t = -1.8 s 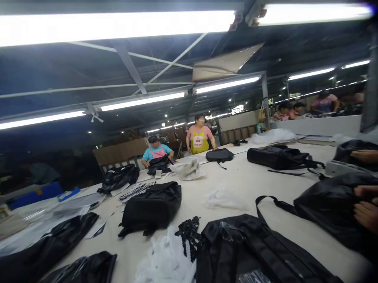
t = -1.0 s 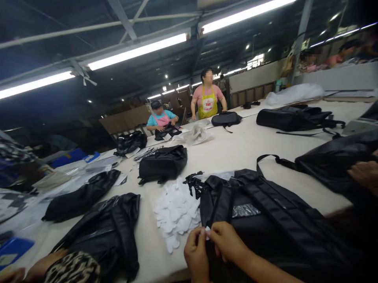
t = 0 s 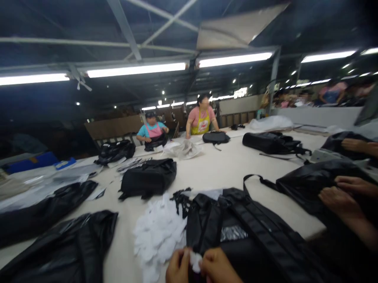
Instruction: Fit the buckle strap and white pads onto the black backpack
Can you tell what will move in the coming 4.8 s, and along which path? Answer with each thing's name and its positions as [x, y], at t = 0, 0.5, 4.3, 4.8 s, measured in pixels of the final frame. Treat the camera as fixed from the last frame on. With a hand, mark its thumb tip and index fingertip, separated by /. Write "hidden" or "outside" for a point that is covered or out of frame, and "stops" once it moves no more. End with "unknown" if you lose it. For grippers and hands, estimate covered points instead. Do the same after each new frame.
left hand: [192, 244]/[192, 249] [195, 260]/[195, 277] unknown
right hand: [201, 248]/[202, 261] [201, 265]/[205, 277] unknown

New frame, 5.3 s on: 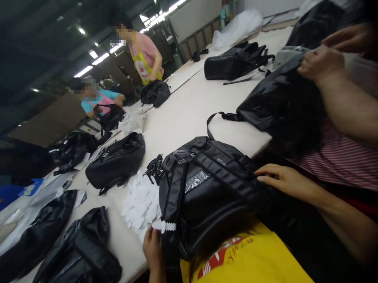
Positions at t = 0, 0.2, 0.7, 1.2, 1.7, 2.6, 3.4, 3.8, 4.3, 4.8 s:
black backpack: [207, 189] [207, 189] [204, 180] [205, 180] [209, 186] [209, 186] [210, 190] [213, 191] [211, 189] [210, 190]
right hand: [258, 179]/[254, 176] [273, 200]/[269, 191] [253, 188]/[256, 188] [230, 139]/[224, 137] [236, 163]/[235, 163] [227, 166]/[226, 162] [222, 163]/[220, 160] [220, 161]/[219, 161] [229, 181]/[233, 182] [195, 145]/[204, 147]

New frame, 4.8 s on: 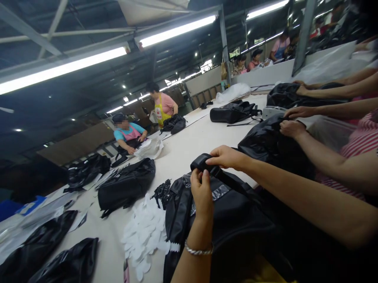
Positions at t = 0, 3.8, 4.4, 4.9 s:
black backpack: [216, 208] [181, 207] [181, 207] [207, 213]
white pad: hidden [144, 198] [201, 210] [268, 224]
right hand: [205, 162]/[210, 164] [148, 197]/[150, 199] [197, 149]/[205, 153] [267, 221]/[269, 225]

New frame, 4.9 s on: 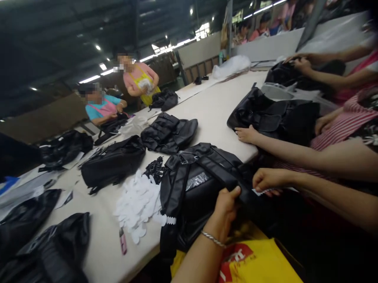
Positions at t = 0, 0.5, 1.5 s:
white pad: [259, 192] [252, 190] [252, 189]
right hand: [258, 190]/[260, 193] [254, 192]/[249, 192] [244, 189]/[242, 192]

